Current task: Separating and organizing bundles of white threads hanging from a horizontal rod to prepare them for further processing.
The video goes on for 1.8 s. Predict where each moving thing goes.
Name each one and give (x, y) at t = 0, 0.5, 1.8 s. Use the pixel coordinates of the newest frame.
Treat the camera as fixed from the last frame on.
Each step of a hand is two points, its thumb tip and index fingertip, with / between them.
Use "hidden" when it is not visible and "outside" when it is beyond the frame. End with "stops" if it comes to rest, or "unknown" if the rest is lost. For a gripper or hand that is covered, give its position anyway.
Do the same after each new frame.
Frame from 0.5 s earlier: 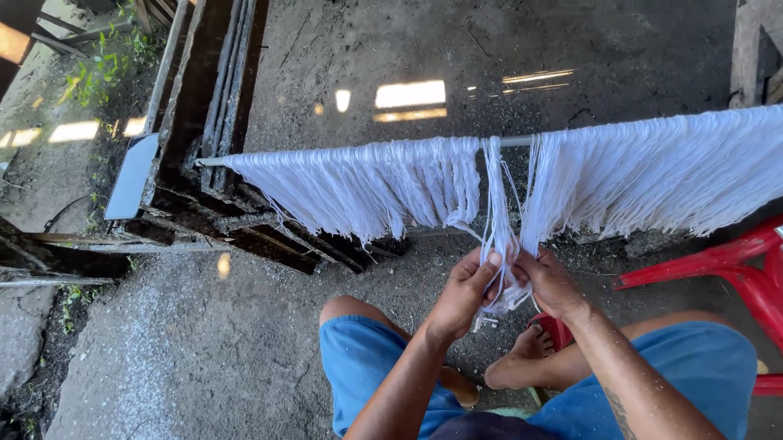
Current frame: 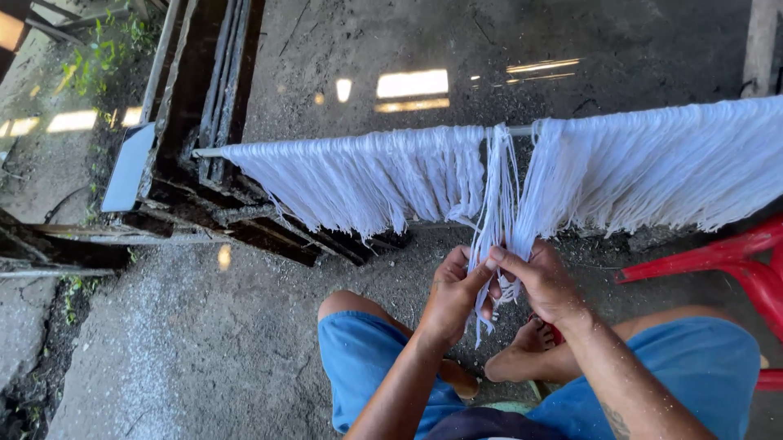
thin bundle of white threads: (495, 226) (486, 215) (475, 217)
thick bundle of white threads: (533, 205) (548, 212) (543, 218)
left hand: (496, 258)/(491, 262) (476, 243)/(472, 240) (462, 259)/(460, 261)
right hand: (494, 246)/(496, 268) (522, 239)/(515, 243) (527, 243)/(517, 251)

